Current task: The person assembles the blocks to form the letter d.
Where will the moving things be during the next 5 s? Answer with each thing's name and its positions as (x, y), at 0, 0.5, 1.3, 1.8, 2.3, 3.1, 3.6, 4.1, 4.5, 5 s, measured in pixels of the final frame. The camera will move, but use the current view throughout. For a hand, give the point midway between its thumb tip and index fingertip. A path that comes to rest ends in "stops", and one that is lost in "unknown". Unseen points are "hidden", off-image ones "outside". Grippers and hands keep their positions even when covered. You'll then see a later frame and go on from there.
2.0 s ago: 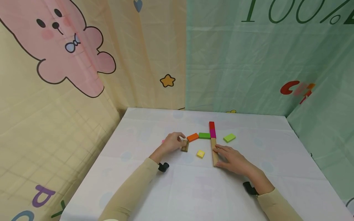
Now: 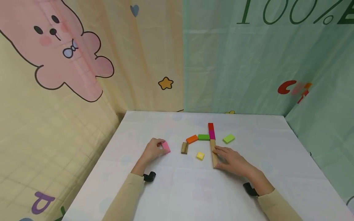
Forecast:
pink rectangular block: (166, 147) (166, 147) (167, 147) (167, 147) (167, 148) (173, 151) (175, 154) (178, 157) (181, 160) (184, 160)
left hand: (165, 147) (166, 147) (166, 146) (166, 146) (166, 145) (170, 148) (173, 151) (176, 154) (178, 156) (181, 158)

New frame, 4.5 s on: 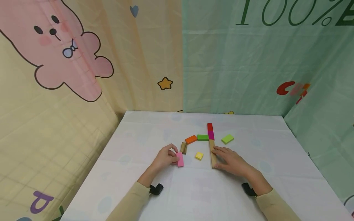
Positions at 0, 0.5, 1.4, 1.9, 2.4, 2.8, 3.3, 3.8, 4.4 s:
left hand: (177, 156) (180, 158) (182, 164) (183, 163) (183, 163) (183, 162) (182, 161) (180, 153) (182, 151)

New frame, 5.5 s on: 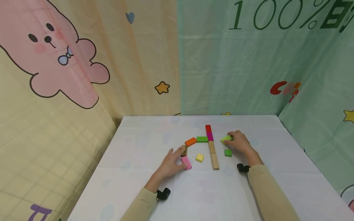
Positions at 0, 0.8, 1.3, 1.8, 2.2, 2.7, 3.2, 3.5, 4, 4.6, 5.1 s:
lime green rectangular block: (226, 139) (225, 139) (225, 140) (225, 140) (226, 138) (222, 142) (216, 148) (213, 152) (208, 157) (203, 162) (200, 168)
right hand: (226, 138) (224, 138) (224, 136) (225, 138) (226, 137) (223, 142) (217, 147) (214, 151) (210, 156) (205, 161) (200, 166)

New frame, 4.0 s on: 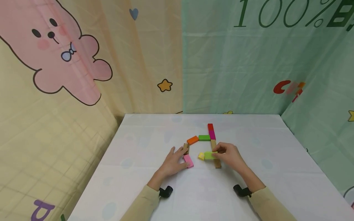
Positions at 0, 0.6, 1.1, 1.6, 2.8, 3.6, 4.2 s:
lime green rectangular block: (211, 156) (206, 161) (202, 167) (202, 169) stops
right hand: (212, 154) (207, 159) (203, 165) (201, 168) (198, 171) (198, 171) (201, 165)

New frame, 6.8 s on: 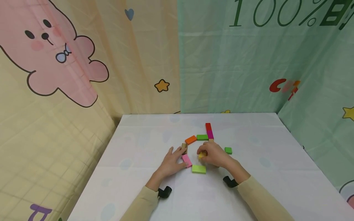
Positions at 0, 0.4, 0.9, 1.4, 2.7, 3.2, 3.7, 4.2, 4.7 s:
small yellow square block: (201, 156) (203, 157) (207, 159) (210, 163) (209, 169) stops
right hand: (198, 158) (200, 159) (203, 162) (204, 163) (203, 171) (203, 172) (204, 169) (208, 159) (215, 152)

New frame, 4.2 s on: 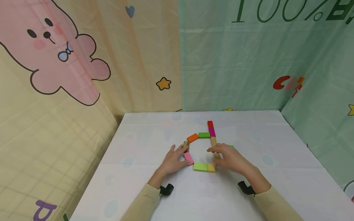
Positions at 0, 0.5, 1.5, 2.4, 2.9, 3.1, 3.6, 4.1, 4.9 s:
small green square block: (231, 147) (231, 147) (231, 147) (231, 149) (231, 149) (231, 150) (229, 150) (228, 151) (225, 152)
right hand: (210, 157) (217, 150) (228, 147) (230, 151) (230, 151) (230, 152) (228, 152) (226, 154) (224, 155)

